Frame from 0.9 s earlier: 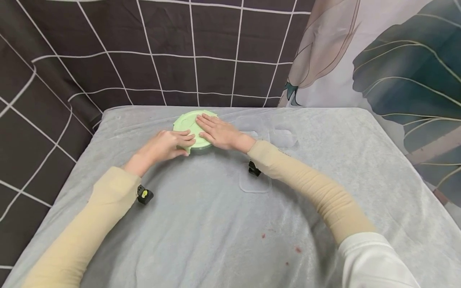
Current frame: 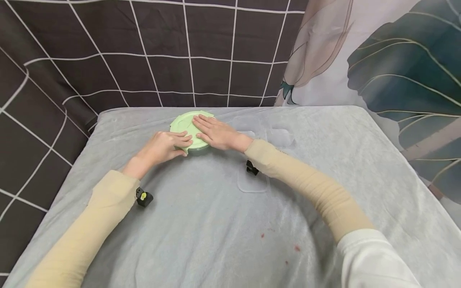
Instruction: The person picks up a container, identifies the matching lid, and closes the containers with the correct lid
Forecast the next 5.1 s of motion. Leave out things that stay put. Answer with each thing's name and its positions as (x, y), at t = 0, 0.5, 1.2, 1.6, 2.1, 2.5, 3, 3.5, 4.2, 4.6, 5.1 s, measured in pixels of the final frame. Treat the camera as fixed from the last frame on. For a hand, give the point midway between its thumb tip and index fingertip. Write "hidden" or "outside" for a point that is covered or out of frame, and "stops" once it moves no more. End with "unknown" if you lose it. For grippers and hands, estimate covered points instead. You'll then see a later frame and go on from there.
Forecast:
left hand: (192, 149) (193, 152) (199, 146) (203, 146) (219, 145) (233, 146) (239, 143) (242, 135) stops
right hand: (197, 127) (196, 129) (197, 131) (205, 134) (220, 138) (236, 140) (255, 149) (259, 163) (258, 169) (258, 171) (260, 168)

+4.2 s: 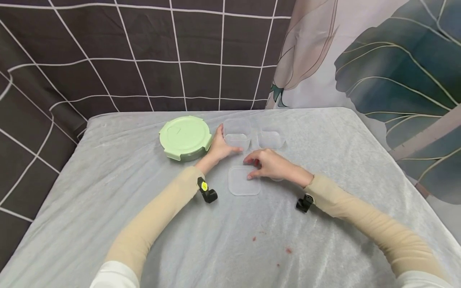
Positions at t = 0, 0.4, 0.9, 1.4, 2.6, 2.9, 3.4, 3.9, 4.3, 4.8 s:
clear square plastic lid: (244, 181) (245, 181) (246, 180) (247, 180) (246, 151) (244, 142) (240, 134) stops
right hand: (249, 172) (249, 173) (251, 170) (254, 169) (262, 143) (264, 137) (258, 128) (252, 128) (249, 136) (247, 143)

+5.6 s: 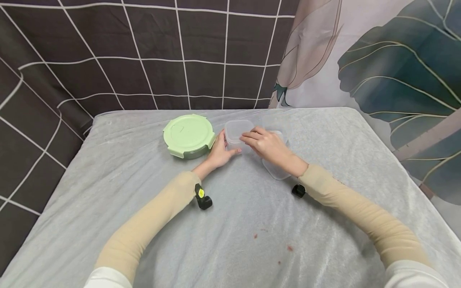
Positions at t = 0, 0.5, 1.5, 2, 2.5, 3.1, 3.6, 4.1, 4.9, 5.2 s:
left hand: (236, 138) (236, 138) (237, 138) (237, 137) (234, 137) (234, 138) (234, 151) (254, 162) (275, 144) (274, 138)
right hand: (247, 139) (241, 133) unknown

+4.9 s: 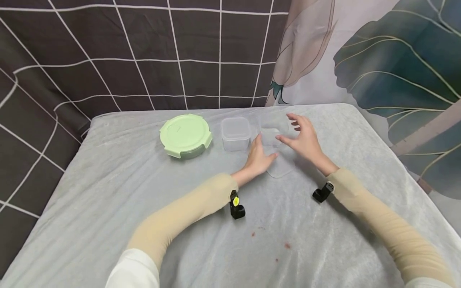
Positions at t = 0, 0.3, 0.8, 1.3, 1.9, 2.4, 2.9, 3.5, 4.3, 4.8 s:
clear square plastic lid: (278, 164) (278, 164) (278, 164) (278, 164) (278, 164) (280, 162) (284, 158) (293, 146) (280, 122) (275, 128)
left hand: (271, 142) (270, 136) (271, 132) stops
right hand: (286, 125) (288, 127) (288, 133) (286, 150) (286, 157) (293, 157) (297, 149) (304, 136) (298, 118) (288, 132)

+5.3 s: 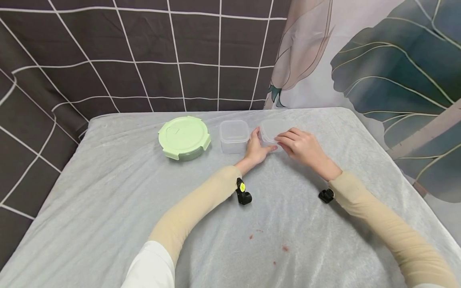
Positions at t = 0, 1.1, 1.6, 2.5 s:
right hand: (282, 140) (268, 125) stops

